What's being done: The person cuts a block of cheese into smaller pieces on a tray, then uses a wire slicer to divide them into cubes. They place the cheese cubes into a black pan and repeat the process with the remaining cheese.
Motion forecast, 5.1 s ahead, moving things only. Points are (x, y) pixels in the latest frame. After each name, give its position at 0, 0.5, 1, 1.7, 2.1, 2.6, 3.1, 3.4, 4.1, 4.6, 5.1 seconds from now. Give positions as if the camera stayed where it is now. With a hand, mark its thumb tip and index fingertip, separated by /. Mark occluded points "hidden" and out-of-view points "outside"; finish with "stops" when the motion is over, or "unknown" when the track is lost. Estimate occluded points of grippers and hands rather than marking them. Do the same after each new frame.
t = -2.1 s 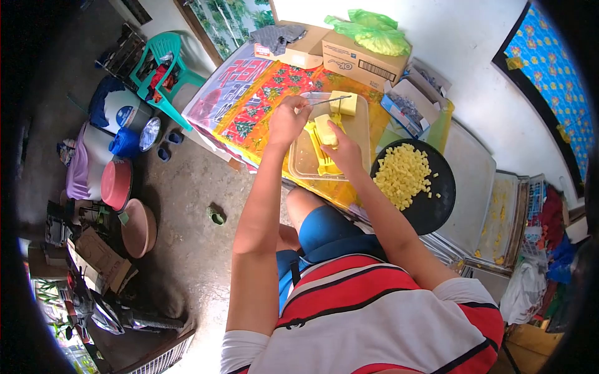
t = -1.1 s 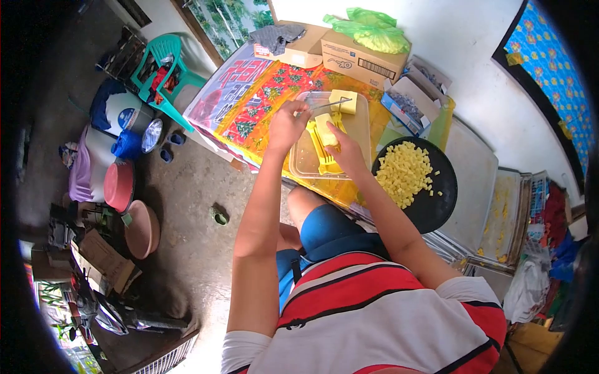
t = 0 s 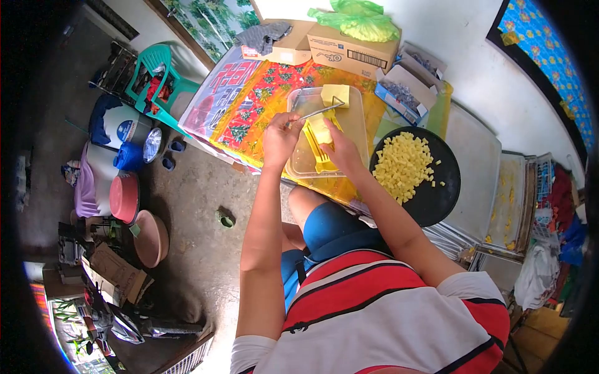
left hand: (302, 121)/(297, 117) (304, 129)/(299, 125) (309, 140)/(304, 137) (312, 147)/(306, 143) (312, 147)/(307, 144) (312, 153)/(308, 150) (315, 159)/(311, 158) (315, 162)/(313, 161) (319, 171)/(317, 168) (321, 173)/(318, 171) (321, 174)/(317, 174)
right hand: (324, 146)/(326, 119) (323, 147)/(331, 122) (323, 147)/(331, 123) (321, 147)/(329, 123) (329, 149)/(337, 135) (328, 148)/(335, 139) (331, 148)/(335, 138) (334, 150)/(342, 134) (344, 155)/(347, 148) (344, 159)/(349, 149) (308, 142)/(326, 112)

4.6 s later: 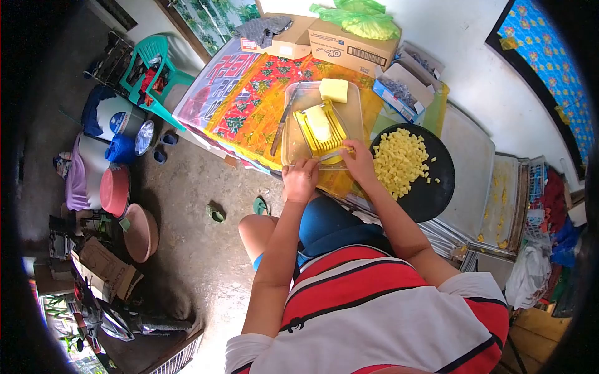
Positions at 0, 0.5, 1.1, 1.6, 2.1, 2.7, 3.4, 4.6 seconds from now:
pale yellow cheese block: (318, 122) (315, 119) (347, 114) (404, 121) (353, 108) (348, 99) (303, 87) (305, 90)
right hand: (341, 153)/(346, 143) (306, 134)/(325, 105) (345, 116)/(355, 104) (402, 126)/(412, 110) (353, 117)/(356, 94) (351, 105)/(349, 83) (310, 90)/(304, 85) (338, 101)/(329, 73)

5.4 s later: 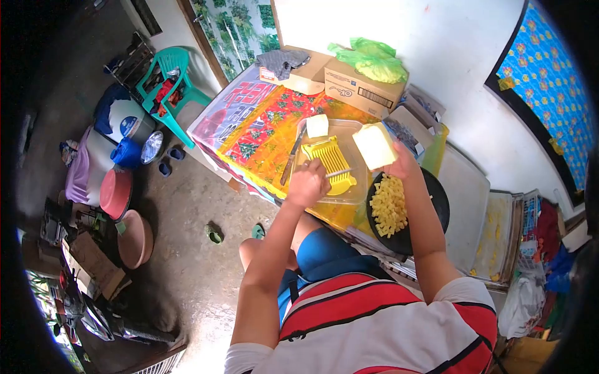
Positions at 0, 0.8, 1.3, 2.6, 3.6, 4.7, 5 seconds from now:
pale yellow cheese block: (375, 146) (340, 165) (330, 154) (333, 156) stops
left hand: (324, 179)/(320, 175) (308, 126)/(313, 117) (310, 128)/(315, 119) (310, 127)/(315, 120) (312, 129)/(316, 121) (312, 131)/(318, 124) (308, 124)/(315, 118)
right hand: (395, 142)/(371, 137) (341, 177)/(340, 148) (322, 165)/(339, 134) (334, 161)/(322, 143) (333, 174)/(337, 143) (321, 167)/(342, 140) (332, 171)/(350, 150)

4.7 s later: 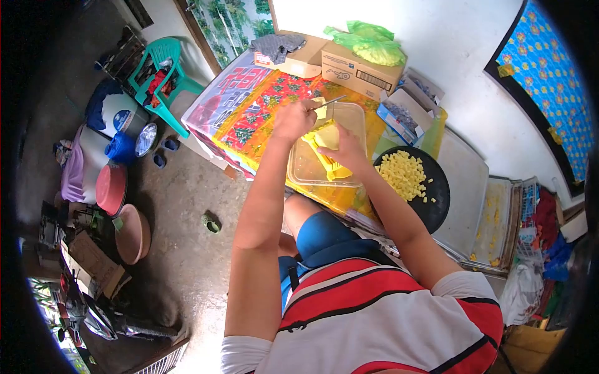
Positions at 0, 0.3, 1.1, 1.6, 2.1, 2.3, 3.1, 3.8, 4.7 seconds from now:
left hand: (311, 113)/(317, 106) (306, 106)/(313, 100) (308, 114)/(314, 108) (309, 117)/(313, 109) (307, 111)/(310, 104) (309, 113)/(314, 106) (314, 125)/(310, 123) (316, 136)/(312, 132) (317, 140)/(315, 134)
right hand: (321, 149)/(341, 122) (331, 153)/(349, 132) (325, 156)/(338, 130) (326, 158)/(341, 129) (334, 158)/(340, 136) stops

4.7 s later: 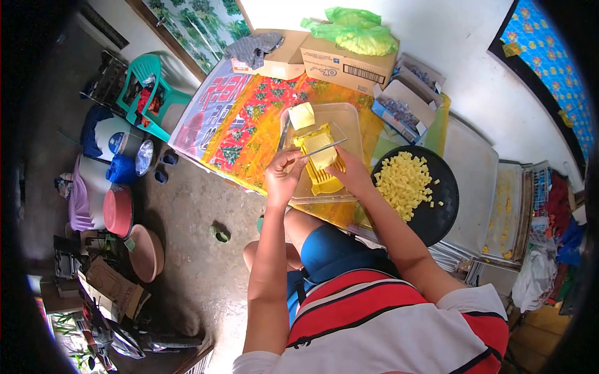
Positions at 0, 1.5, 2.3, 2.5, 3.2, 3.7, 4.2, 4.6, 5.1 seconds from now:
left hand: (304, 160)/(301, 154) (311, 178)/(310, 172) (315, 184)/(312, 179) (314, 183)/(312, 179) (315, 186)/(313, 182) (317, 192)/(317, 189) (320, 196)/(318, 191) stops
right hand: (328, 170)/(336, 145) (327, 171)/(337, 144) (328, 171)/(337, 146) (329, 171)/(338, 146) (338, 179)/(334, 171) (340, 184)/(336, 177) (341, 189)/(336, 184) (321, 174)/(331, 145) (311, 157)/(330, 123)

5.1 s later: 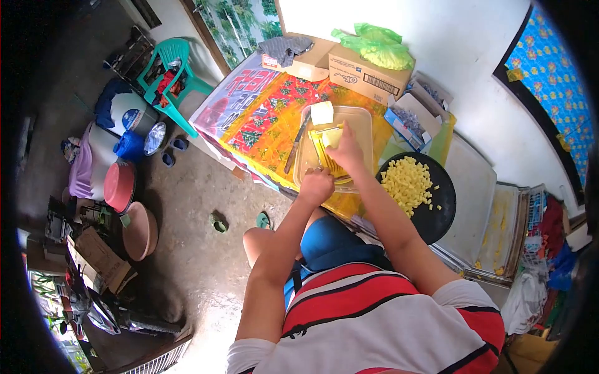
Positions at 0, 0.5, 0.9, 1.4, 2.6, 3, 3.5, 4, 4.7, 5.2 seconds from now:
pale yellow cheese block: (332, 138) (373, 121) (357, 150) (336, 141) stops
left hand: (330, 183)/(326, 183) (327, 159)/(322, 157) (316, 112)/(312, 111) (315, 112)/(312, 111) (317, 116)/(313, 113) (318, 119)/(314, 116) stops
right hand: (327, 148)/(347, 121) (386, 115)/(376, 114) (366, 141)/(357, 142) (335, 132)/(334, 134) (330, 156)/(352, 132) (330, 156)/(346, 135) (328, 154)/(347, 134) (329, 153)/(347, 134) (329, 154)/(348, 134) (334, 157)/(349, 133)

